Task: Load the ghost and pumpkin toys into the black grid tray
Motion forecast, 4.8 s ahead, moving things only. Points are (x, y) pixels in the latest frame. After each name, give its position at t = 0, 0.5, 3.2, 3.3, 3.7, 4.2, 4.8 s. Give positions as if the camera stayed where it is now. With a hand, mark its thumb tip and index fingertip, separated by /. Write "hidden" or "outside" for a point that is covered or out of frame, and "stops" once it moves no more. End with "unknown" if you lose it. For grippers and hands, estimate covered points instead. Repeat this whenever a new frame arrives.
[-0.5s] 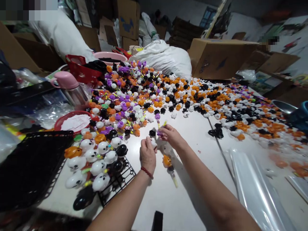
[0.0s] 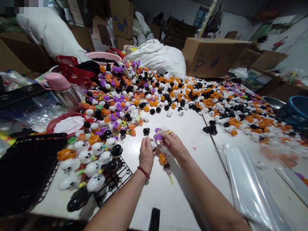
white ghost toy: (154, 146) (155, 145) hidden hidden hidden hidden (177, 144)
black ghost toy: (146, 132) (146, 132) hidden (165, 152) (167, 152) (166, 153) (160, 153)
purple toy stem with yellow tip: (158, 131) (158, 137) (172, 141) (172, 142) (168, 146) (168, 148) (161, 149)
purple toy stem with yellow tip: (157, 137) (154, 139) hidden hidden (182, 140) stops
right hand: (161, 133)/(161, 134) (160, 138)/(161, 137) (175, 138)/(172, 140) (176, 138)/(173, 138) (169, 144)/(168, 142) (166, 149)/(166, 145) (158, 152)/(158, 148)

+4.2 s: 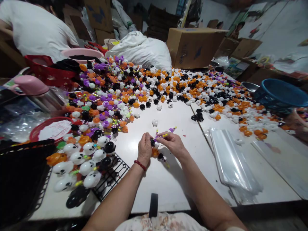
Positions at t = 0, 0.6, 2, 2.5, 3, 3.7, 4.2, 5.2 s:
purple toy stem with yellow tip: (158, 139) (152, 141) (159, 141) (159, 141) (157, 143) (156, 144) (153, 140) (147, 141)
left hand: (147, 133)/(152, 140) (143, 134)/(149, 140) (149, 134)/(153, 140) (149, 134)/(154, 140) (149, 134)/(153, 140) (156, 136)/(154, 145) (141, 133)/(146, 139) (141, 136)/(143, 137)
right hand: (156, 140)/(157, 137) (149, 143)/(149, 140) (159, 146)/(156, 139) (159, 145)/(156, 140) (158, 146)/(156, 143) (158, 151)/(160, 149) (157, 138)/(154, 135) (140, 124)/(140, 120)

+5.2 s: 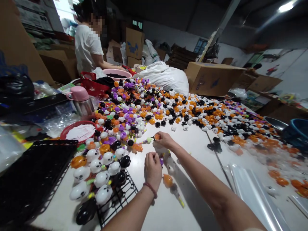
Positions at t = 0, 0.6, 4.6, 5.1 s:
orange toy stem: (156, 137) (149, 145) hidden hidden
right hand: (155, 141)/(155, 137) (150, 148)/(150, 144) unknown

